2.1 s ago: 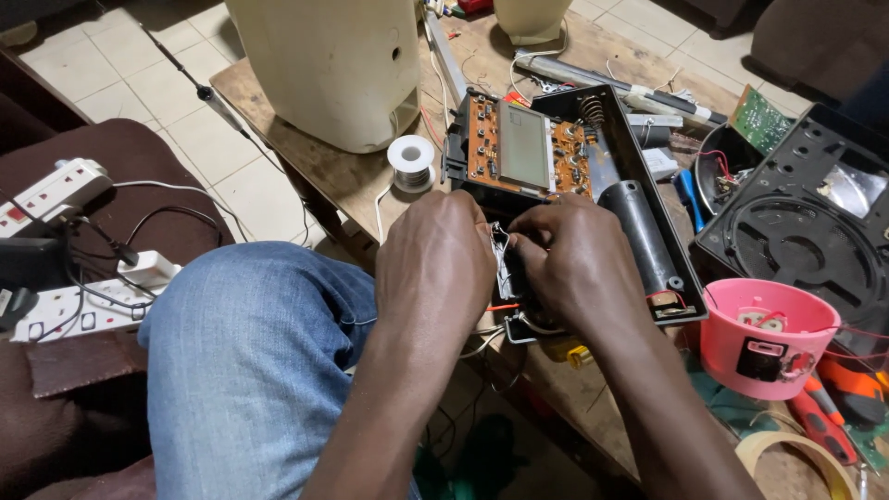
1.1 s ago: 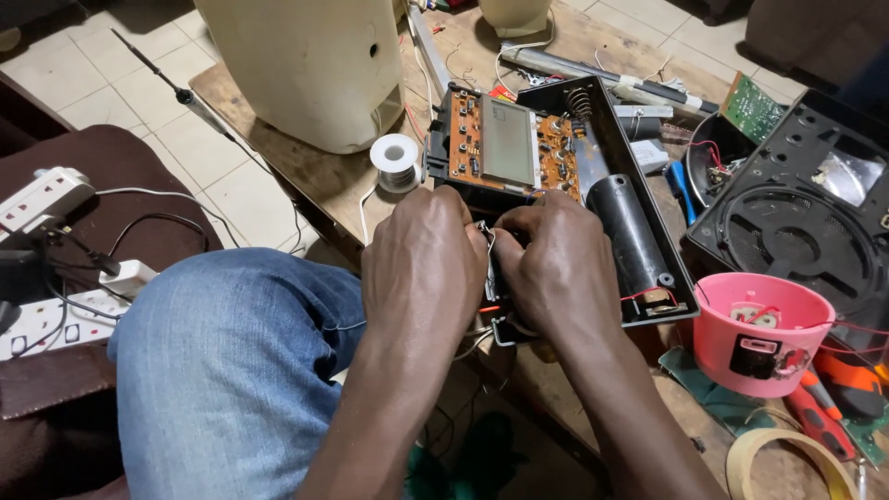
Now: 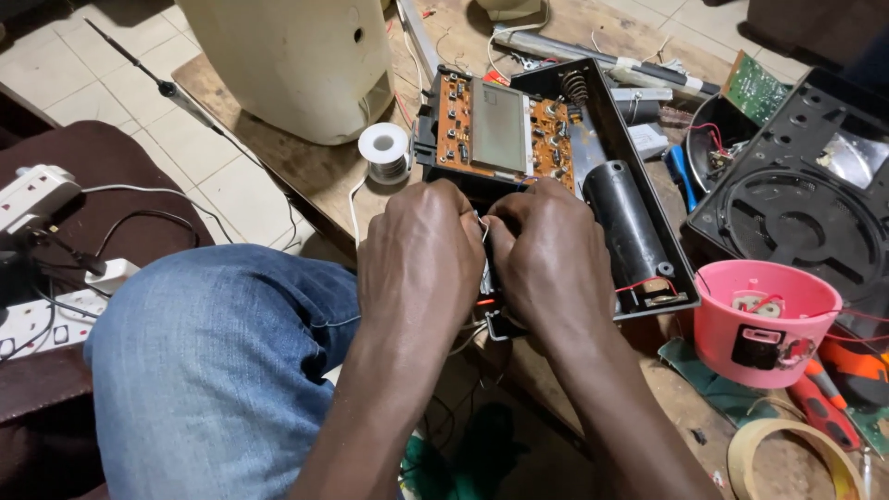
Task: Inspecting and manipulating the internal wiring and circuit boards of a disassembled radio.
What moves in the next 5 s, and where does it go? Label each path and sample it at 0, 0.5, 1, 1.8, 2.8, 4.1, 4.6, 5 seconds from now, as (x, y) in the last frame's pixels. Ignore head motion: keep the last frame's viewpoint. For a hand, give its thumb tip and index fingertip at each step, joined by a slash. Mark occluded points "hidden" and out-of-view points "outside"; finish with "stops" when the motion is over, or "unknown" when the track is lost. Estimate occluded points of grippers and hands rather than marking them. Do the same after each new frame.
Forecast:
left hand: (459, 218)/(466, 230) (471, 210)/(470, 216) (475, 209)/(479, 211) (474, 209)/(485, 190) (459, 179)/(473, 197) (464, 208)/(459, 218) (453, 196)/(466, 206) (458, 202)/(465, 200)
right hand: (490, 220)/(488, 219) (489, 218)/(488, 217) (497, 209)/(492, 212) (491, 220)/(485, 214) (489, 219)/(481, 197) (499, 215)/(486, 199) (498, 218)/(491, 211) (500, 219)/(490, 198)

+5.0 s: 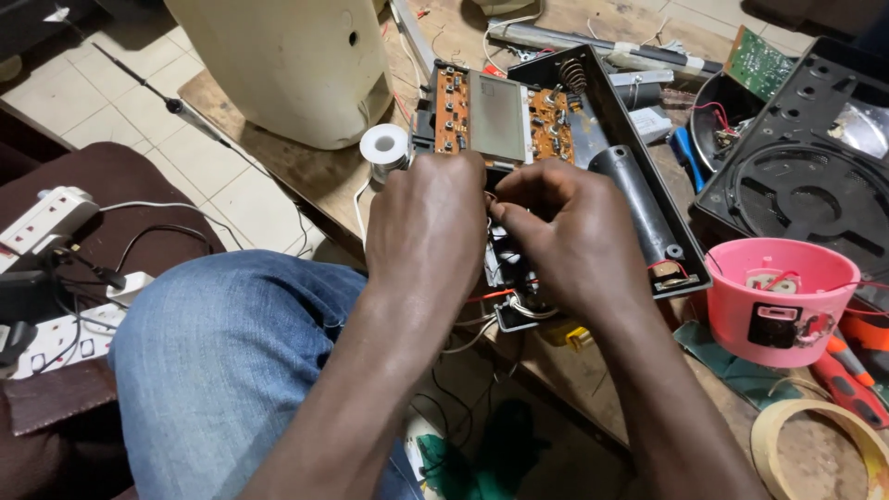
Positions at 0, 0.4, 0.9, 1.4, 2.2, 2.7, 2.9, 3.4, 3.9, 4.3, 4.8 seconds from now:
thin radio wires: (490, 201) (480, 201) (473, 208) (480, 210) (492, 214) (486, 209) (484, 207) (482, 209) (480, 211) (472, 219) (474, 218)
left hand: (461, 195)/(469, 192) (456, 201)/(463, 195) (446, 201)/(463, 205) (470, 193)/(456, 175) (461, 173)/(469, 178) (452, 197)/(494, 183) (448, 194)/(483, 174) (450, 189)/(483, 170) (442, 191)/(474, 183) (406, 181)/(445, 188) (428, 194)/(448, 198)
right hand: (504, 209)/(493, 189) (500, 195)/(490, 184) (484, 205)/(477, 204) (488, 207)/(480, 201) (493, 214)/(488, 199) (489, 216)/(479, 206) (497, 215)/(493, 190) (491, 202)/(474, 190) (501, 215)/(480, 196) (491, 222)/(476, 206) (488, 214)/(475, 198)

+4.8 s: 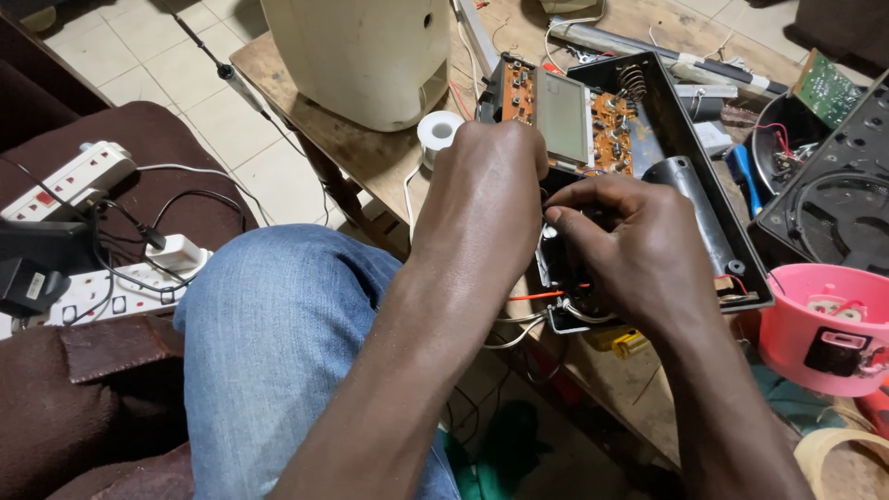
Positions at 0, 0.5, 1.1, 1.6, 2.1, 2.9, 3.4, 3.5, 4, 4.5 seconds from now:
thin radio wires: (545, 214) (554, 208) hidden hidden (560, 198) (565, 196) (557, 205) (553, 206) stops
left hand: (505, 184)/(522, 190) (510, 197)/(526, 198) (538, 197)/(551, 180) (530, 186)/(558, 181) (521, 206)/(531, 207) (536, 199)/(537, 203) (520, 207)/(545, 220) (522, 208)/(548, 215) (538, 200)/(539, 200) (536, 208)/(546, 193)
right hand: (557, 211)/(545, 193) (568, 206)/(560, 188) (557, 215)/(552, 214) (552, 207)/(541, 202) (567, 201)/(548, 215) (567, 214)/(548, 210) (571, 211)/(560, 198) (570, 207)/(559, 194) (560, 225)/(545, 216) (567, 195)/(548, 191)

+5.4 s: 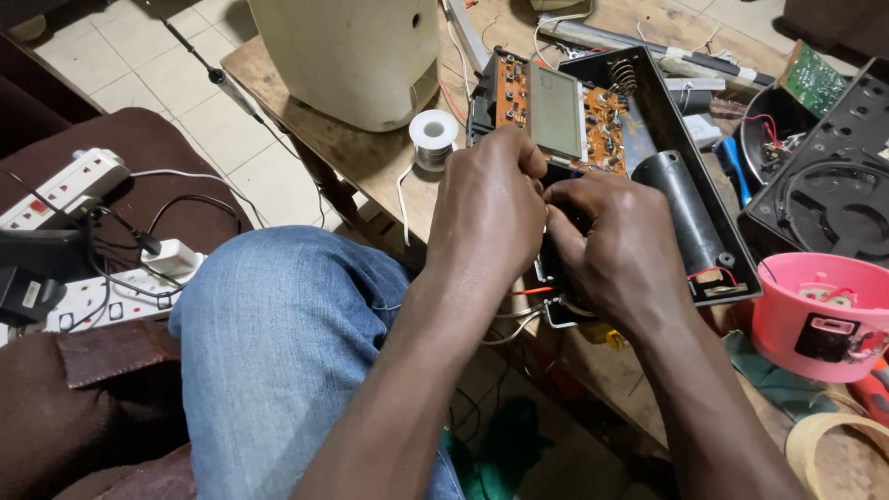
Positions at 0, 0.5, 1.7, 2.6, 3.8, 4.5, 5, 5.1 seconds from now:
thin radio wires: (542, 194) (540, 198) (533, 205) (540, 200) (529, 209) (531, 209) (536, 217) (535, 220)
left hand: (516, 187)/(536, 174) (521, 197)/(551, 183) (481, 175)/(506, 165) (512, 181)/(547, 165) (485, 193)/(507, 191) (480, 194)/(506, 208) (496, 207)/(503, 212) (510, 208)/(504, 213)

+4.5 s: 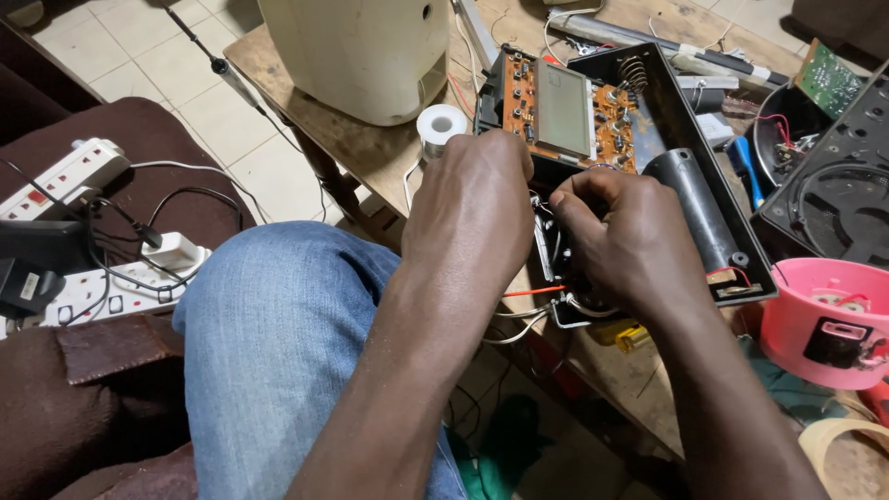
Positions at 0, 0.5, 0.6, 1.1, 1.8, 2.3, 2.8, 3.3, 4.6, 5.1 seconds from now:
left hand: (492, 192)/(518, 207) (507, 206)/(514, 211) (521, 207)/(515, 211) (510, 181)/(527, 192) (507, 208)/(523, 193) (497, 206)/(509, 204) (503, 203)/(511, 204) (492, 200)/(508, 205) (521, 178)/(544, 170) (535, 181)/(554, 172)
right hand: (560, 205)/(548, 205) (554, 211)/(544, 203) (554, 208)/(543, 198) (561, 214)/(545, 202) (555, 215)/(549, 206) (545, 221)/(546, 203) (556, 198)/(549, 203) (568, 207)/(555, 188) (558, 213)/(551, 201) (558, 213)/(550, 193)

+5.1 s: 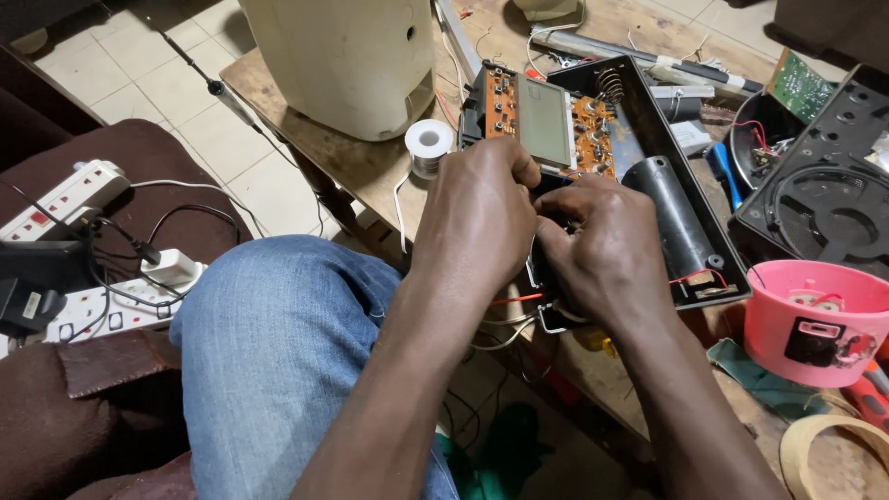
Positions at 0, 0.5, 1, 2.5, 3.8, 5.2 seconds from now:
thin radio wires: (535, 222) (535, 223) (529, 225) (531, 204) hidden hidden
left hand: (515, 190)/(533, 181) (499, 191)/(523, 182) (491, 201)/(501, 202) (517, 190)/(528, 173) (479, 190)/(503, 204) (484, 190)/(511, 196)
right hand: (539, 221)/(532, 201) (541, 213)/(532, 199) (533, 218)/(523, 204) (530, 223)/(516, 212) (540, 237)/(537, 226) (557, 231)/(521, 205)

